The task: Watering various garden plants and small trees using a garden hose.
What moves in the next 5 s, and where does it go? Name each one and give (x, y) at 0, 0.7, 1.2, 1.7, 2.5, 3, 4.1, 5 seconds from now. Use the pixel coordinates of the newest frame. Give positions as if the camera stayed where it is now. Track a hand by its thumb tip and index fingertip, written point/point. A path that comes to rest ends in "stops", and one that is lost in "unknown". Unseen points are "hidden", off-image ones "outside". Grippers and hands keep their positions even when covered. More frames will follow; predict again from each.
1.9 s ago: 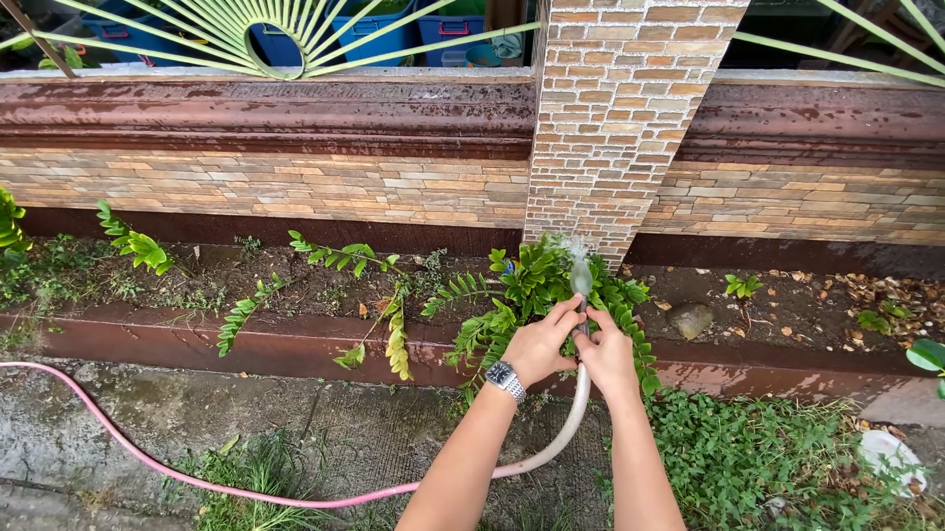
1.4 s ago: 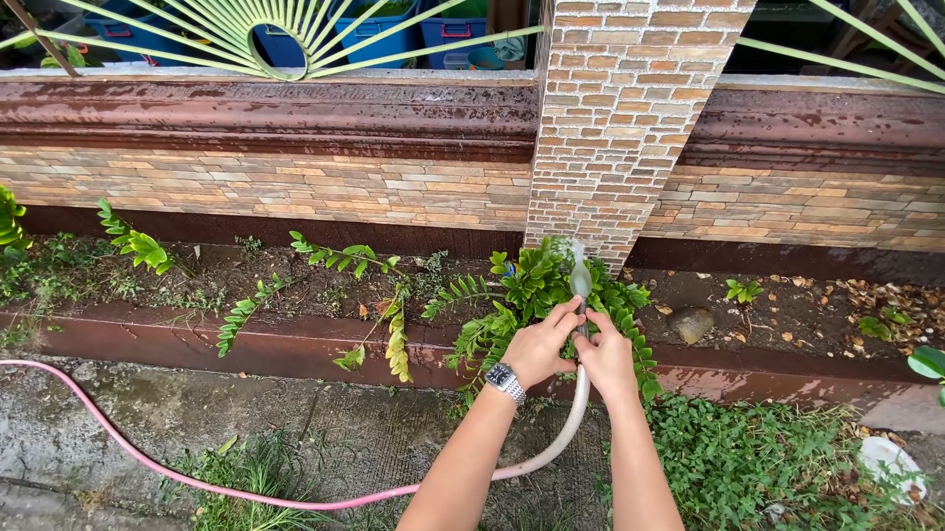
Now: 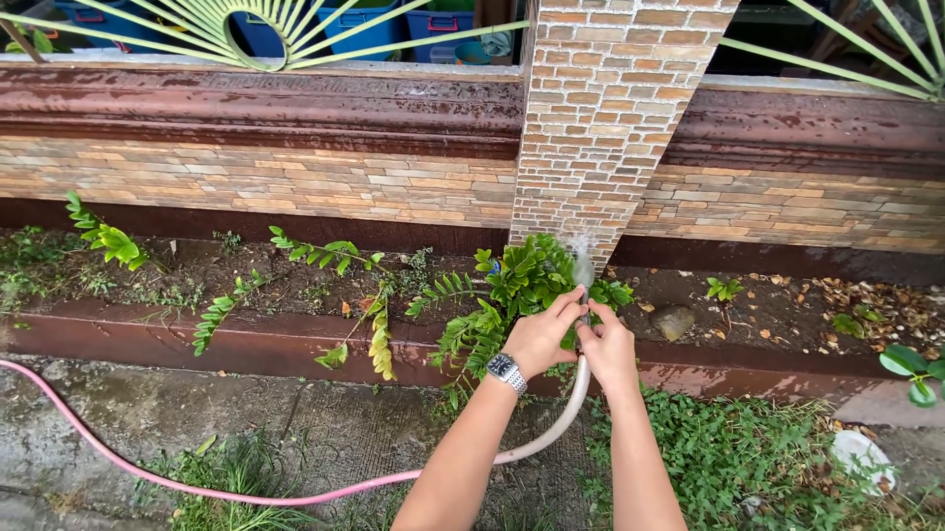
pink and white garden hose: (571, 409) (526, 399) (531, 398) (553, 383) (547, 397) (550, 398) (564, 403) (553, 406)
left hand: (575, 360)/(582, 310) (520, 345)/(521, 295) (531, 338)/(533, 290) (555, 328)/(562, 280) (547, 337)/(554, 292) (550, 339)/(557, 293) (570, 349)/(580, 303) (555, 349)/(560, 303)
right hand: (580, 324)/(590, 300) (521, 309)/(528, 284) (533, 305)/(538, 281) (561, 291)/(568, 269) (553, 304)/(562, 280) (556, 306)/(566, 281) (578, 314)/(589, 290) (559, 314)/(567, 291)

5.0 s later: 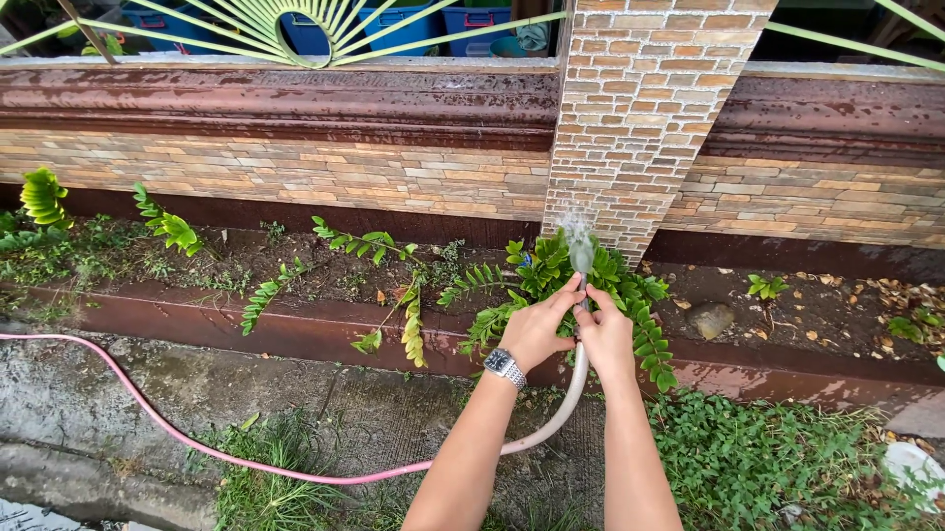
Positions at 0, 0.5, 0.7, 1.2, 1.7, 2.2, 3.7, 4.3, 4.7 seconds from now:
pink and white garden hose: (570, 401) (567, 398) (567, 398) (568, 397) (573, 396) (582, 398) (524, 391) (456, 405) (457, 380)
left hand: (573, 344)/(579, 298) (570, 344)/(572, 297) (569, 342)/(571, 299) (569, 345)/(576, 298) (575, 344)/(582, 297) (585, 346)/(595, 301) (522, 335)/(524, 291) (448, 339)/(442, 295) (446, 317)/(438, 276)
right hand: (578, 309)/(588, 286) (573, 307)/(583, 284) (573, 307)/(582, 285) (575, 308)/(585, 285) (582, 307)/(592, 284) (593, 310)/(604, 289) (525, 299)/(535, 276) (448, 304)/(459, 281) (444, 285)/(451, 259)

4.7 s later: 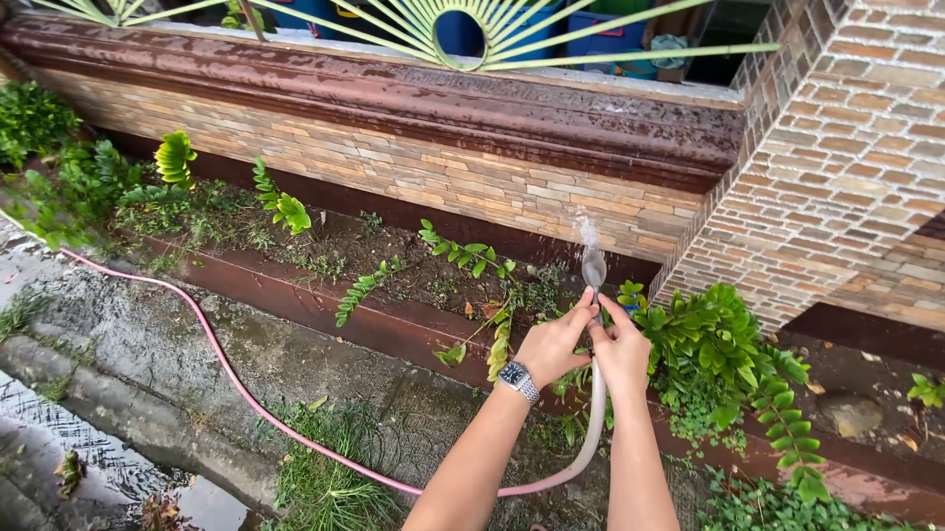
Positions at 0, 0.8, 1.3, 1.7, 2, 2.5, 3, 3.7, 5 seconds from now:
pink and white garden hose: (594, 432) (615, 390) (607, 384) (542, 370) (515, 367) (494, 368) (477, 385) (493, 410) (569, 414)
left hand: (589, 359)/(590, 313) (607, 329)/(606, 285) (603, 322)/(605, 280) (542, 307)/(546, 265) (514, 301)/(518, 242) (482, 308)/(482, 247) (473, 310)/(478, 256) (498, 327)/(510, 278) (564, 332)/(580, 307)
right hand: (591, 323)/(603, 295) (607, 296)/(612, 270) (609, 290)/(615, 266) (552, 275)/(562, 252) (522, 268)/(534, 251) (487, 293)/(501, 262) (480, 295)/(499, 270) (507, 315)/(528, 289) (578, 320)/(592, 295)

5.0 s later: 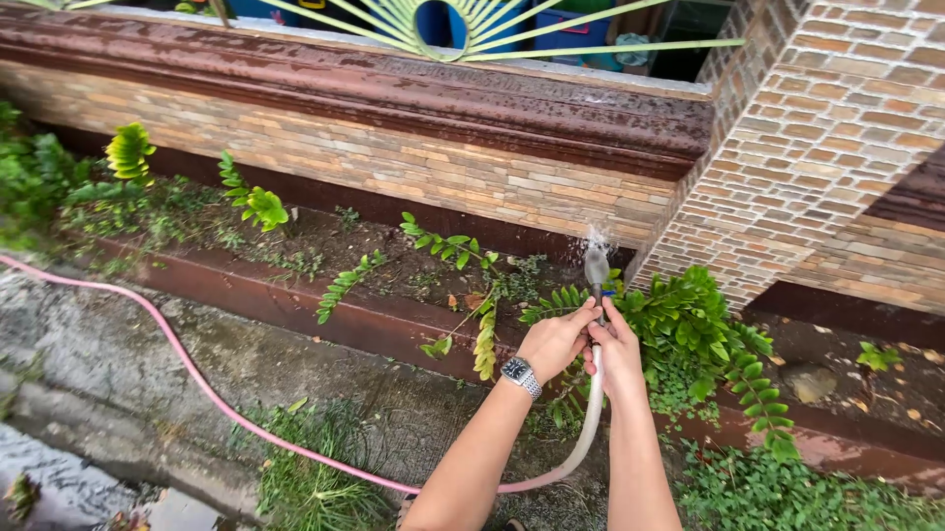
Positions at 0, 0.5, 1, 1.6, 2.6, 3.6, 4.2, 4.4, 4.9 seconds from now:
pink and white garden hose: (591, 423) (524, 415) (440, 390) (373, 348) (404, 360) (472, 428) (528, 469) (532, 474) (530, 479)
left hand: (581, 337)/(597, 310) (504, 321)/(516, 289) (414, 304)/(423, 278) (345, 291)/(353, 269) (385, 306)/(393, 276) (468, 329)/(484, 300) (545, 369)/(569, 341) (551, 375)/(579, 349) (556, 380)/(584, 357)
right hand: (592, 323)/(603, 297) (514, 306)/(525, 281) (426, 291)/(441, 267) (359, 281)/(376, 260) (399, 293)/(413, 275) (490, 313)/(503, 297) (572, 355)/(588, 335) (580, 362)/(595, 344) (584, 368)/(601, 349)

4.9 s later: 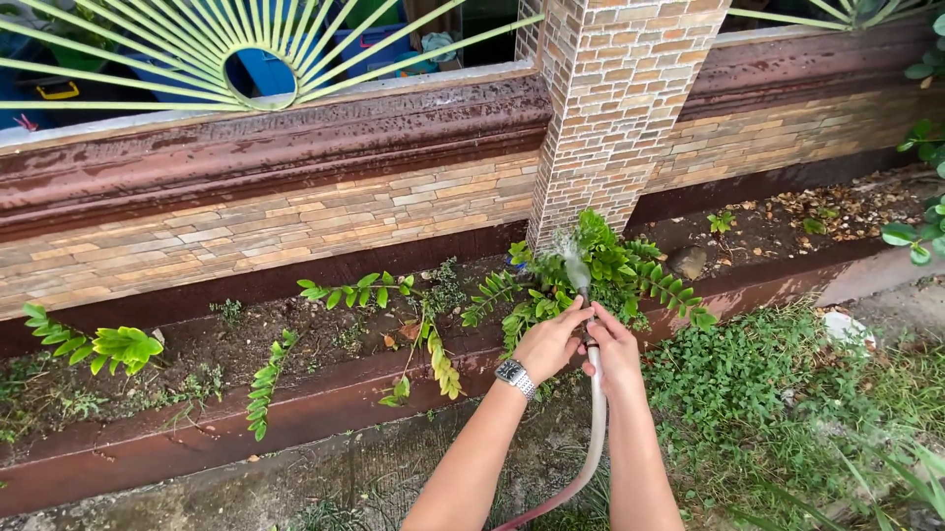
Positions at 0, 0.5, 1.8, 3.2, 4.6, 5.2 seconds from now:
pink and white garden hose: (596, 434) (597, 433) (684, 390) (695, 372) (693, 399) (669, 412)
left hand: (575, 342)/(590, 312) (576, 340)/(589, 308) (666, 310)/(685, 281) (675, 300)/(689, 271) (673, 317)/(692, 285) (656, 324)/(674, 293)
right hand: (590, 322)/(591, 302) (592, 320)/(593, 301) (685, 293)/(681, 274) (685, 282)/(678, 266) (689, 297)/(685, 279) (673, 305)/(671, 286)

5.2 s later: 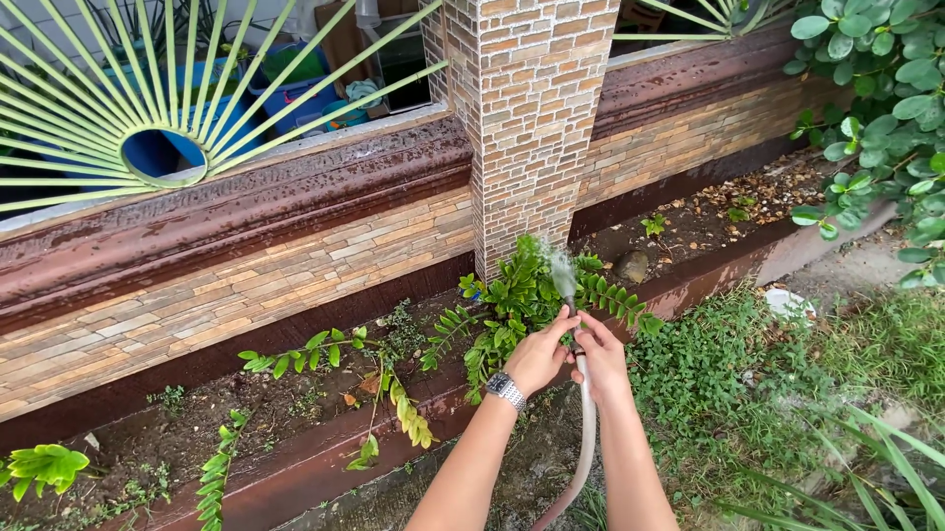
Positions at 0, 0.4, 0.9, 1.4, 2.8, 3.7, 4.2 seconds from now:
pink and white garden hose: (588, 438) (585, 442) (592, 438) (608, 426) (614, 401) (617, 390) (614, 388)
left hand: (563, 351)/(575, 319) (557, 354)/(570, 321) (564, 350)/(577, 315) (580, 343)/(591, 310) (588, 328)/(602, 295) (590, 323)/(601, 289) (585, 322)/(596, 289)
right hand: (577, 330)/(575, 311) (572, 332)/(571, 313) (579, 327)/(577, 310) (594, 320)/(591, 302) (600, 307)/(597, 291) stops

